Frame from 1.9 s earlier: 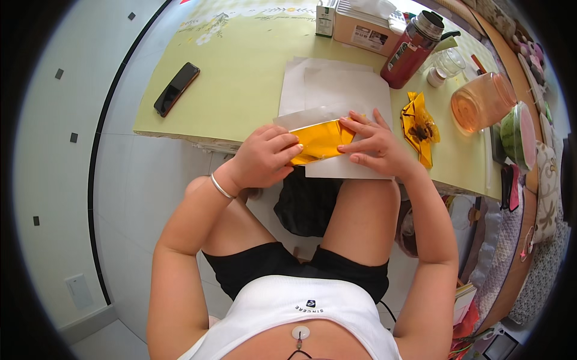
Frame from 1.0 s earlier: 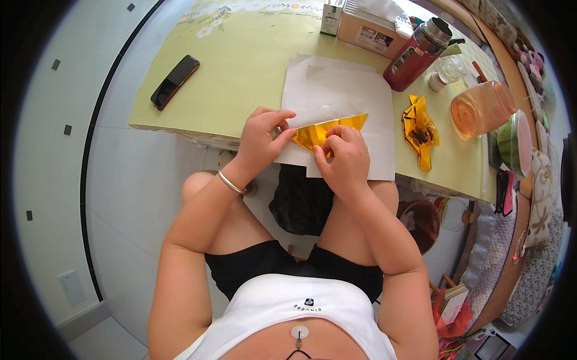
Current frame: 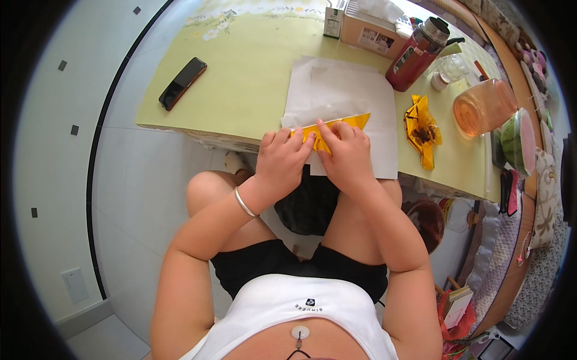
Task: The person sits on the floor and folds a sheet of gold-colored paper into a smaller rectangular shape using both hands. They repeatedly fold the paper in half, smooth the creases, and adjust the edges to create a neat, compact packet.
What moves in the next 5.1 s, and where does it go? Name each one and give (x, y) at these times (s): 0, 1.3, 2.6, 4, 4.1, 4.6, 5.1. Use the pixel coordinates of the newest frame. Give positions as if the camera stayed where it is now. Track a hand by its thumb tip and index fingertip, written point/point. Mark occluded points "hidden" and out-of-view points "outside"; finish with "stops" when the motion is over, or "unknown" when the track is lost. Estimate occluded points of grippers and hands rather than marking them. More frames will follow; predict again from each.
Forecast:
gold foil paper sheet: (328, 130) (335, 132) (395, 142) (417, 127) stops
gold foil paper sheet: (347, 96) (347, 96) (347, 96) (347, 96) (347, 96) (347, 96) (338, 118)
left hand: (301, 151)/(310, 137) (299, 138)/(306, 125) (358, 105)/(364, 99) (409, 100)/(417, 95) (405, 98)/(413, 92) (318, 188)/(334, 146) (311, 176)/(319, 122)
right hand: (325, 146)/(319, 124) (363, 137)/(358, 117) (417, 167)/(418, 160) (429, 136)/(433, 136) (423, 138)/(429, 135) (373, 174)/(378, 142) (377, 154)/(369, 145)

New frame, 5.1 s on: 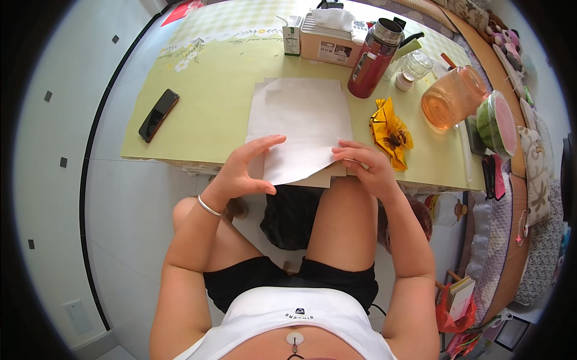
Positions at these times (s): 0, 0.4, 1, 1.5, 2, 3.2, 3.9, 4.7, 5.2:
gold foil paper sheet: (304, 133) (296, 128) (299, 149) (303, 128) (301, 128) (303, 132) (300, 133) (301, 134) (300, 151)
left hand: (280, 193)/(283, 140) (265, 163)/(267, 158) (268, 154)/(264, 158) (262, 138)/(257, 126) (264, 137)/(266, 127) (264, 165)/(272, 144) (259, 126)/(261, 117) (265, 125)/(264, 125) (267, 142)/(260, 145)
right hand: (346, 163)/(337, 155) (334, 159)/(331, 151) (341, 154)/(338, 150) (336, 130)/(341, 131) (335, 126)/(346, 137) (323, 174)/(332, 146) (331, 132)/(349, 112) (341, 122)/(338, 124) (336, 143)/(339, 151)

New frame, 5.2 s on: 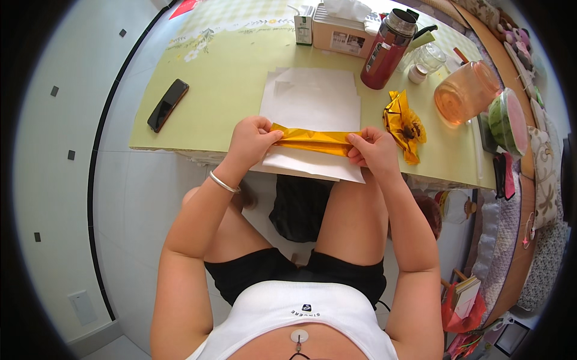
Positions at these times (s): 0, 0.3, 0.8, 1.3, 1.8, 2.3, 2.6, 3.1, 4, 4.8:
gold foil paper sheet: (312, 141) (310, 145) (308, 149) (310, 149) (309, 150) (312, 153) (303, 148) (302, 149) (298, 139) (308, 132)
left hand: (279, 132)/(271, 135) (275, 138)/(263, 139) (273, 137)/(263, 137) (274, 138)/(263, 139) (273, 138)/(262, 138) (287, 152)/(304, 149) (270, 146)/(290, 140) (289, 187)/(277, 138) (291, 147)/(295, 146) (287, 150)/(283, 149)
right hand: (349, 134)/(352, 142) (346, 147)/(353, 155) (341, 157)/(351, 163) (346, 159)/(346, 167) (344, 162)/(347, 169) (340, 164)/(350, 145) (307, 191)/(310, 150) (339, 175)/(332, 151) (363, 149)/(360, 118) (328, 143)/(335, 139)

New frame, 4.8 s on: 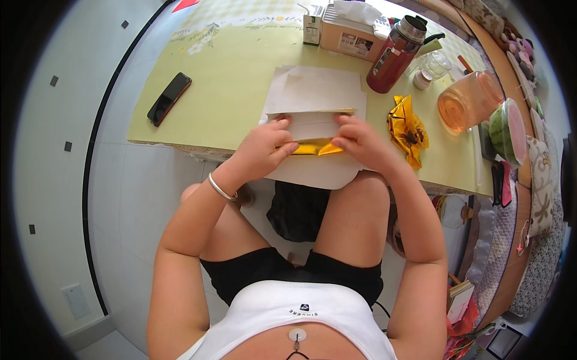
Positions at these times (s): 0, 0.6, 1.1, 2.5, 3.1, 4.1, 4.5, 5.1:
gold foil paper sheet: (312, 132) (311, 125) (313, 123) (311, 116) (308, 114) (310, 110) (309, 112) (304, 124)
left hand: (290, 149)/(286, 149) (278, 122)/(273, 114) (324, 172)/(316, 126) (320, 145)/(317, 145) (316, 142)/(314, 144) (318, 131)/(310, 135) (309, 135)/(302, 135) (273, 133)/(283, 126)
right hand: (332, 145)/(339, 141) (334, 113)/(346, 114) (344, 112)/(353, 115) (341, 147)/(343, 145) (338, 144)/(341, 144) (314, 167)/(326, 129) (309, 172)/(316, 129) (330, 170)/(325, 144)

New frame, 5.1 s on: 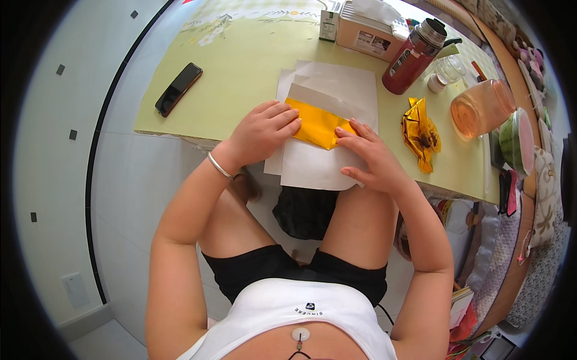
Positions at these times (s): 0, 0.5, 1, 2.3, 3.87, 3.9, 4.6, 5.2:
gold foil paper sheet: (318, 121) (325, 124) (326, 124) (331, 131) (323, 99) (322, 99) (326, 108) (380, 134)
left hand: (286, 129)/(297, 122) (303, 154)/(316, 144) (299, 128)/(297, 124) (308, 122)/(306, 103) (282, 109)/(283, 104) (281, 109)/(283, 105) (286, 112)/(286, 106) (328, 109)/(329, 98)
right hand: (342, 170)/(339, 142) (324, 148)/(330, 142) (318, 145)/(329, 141) (355, 116)/(352, 85) (361, 109)/(364, 108) (361, 110)/(364, 109) (362, 128)/(358, 122) (412, 154)/(413, 148)

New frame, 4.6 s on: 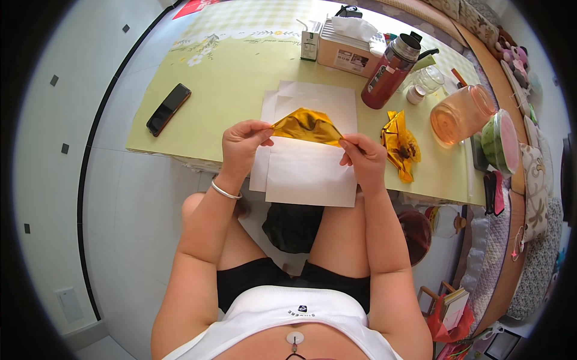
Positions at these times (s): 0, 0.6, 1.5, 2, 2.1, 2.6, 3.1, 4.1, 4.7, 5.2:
gold foil paper sheet: (307, 128) (358, 150) (402, 144) (398, 145) stops
gold foil paper sheet: (312, 157) (312, 157) (312, 157) (312, 157) (312, 157) (312, 157) (312, 157) (312, 138) (312, 138) (317, 139)
small amber-brown figurine: (407, 149) (407, 149) (417, 146) (415, 140) (404, 139) (404, 141) stops
left hand: (270, 131)/(270, 126) (309, 128)/(310, 117) (383, 132)/(382, 130) (382, 134)/(377, 126) (379, 134)/(375, 124) (354, 140)/(351, 126) (280, 202)/(297, 166) (280, 133)/(269, 112) (277, 131)/(269, 113) (290, 133)/(295, 118)
right hand: (342, 144)/(339, 139) (391, 166)/(391, 160) (423, 150)/(424, 152) (420, 145)/(422, 147) (411, 141)/(413, 144) (403, 146)/(411, 139) (334, 208)/(323, 169) (345, 139)/(354, 149) stops

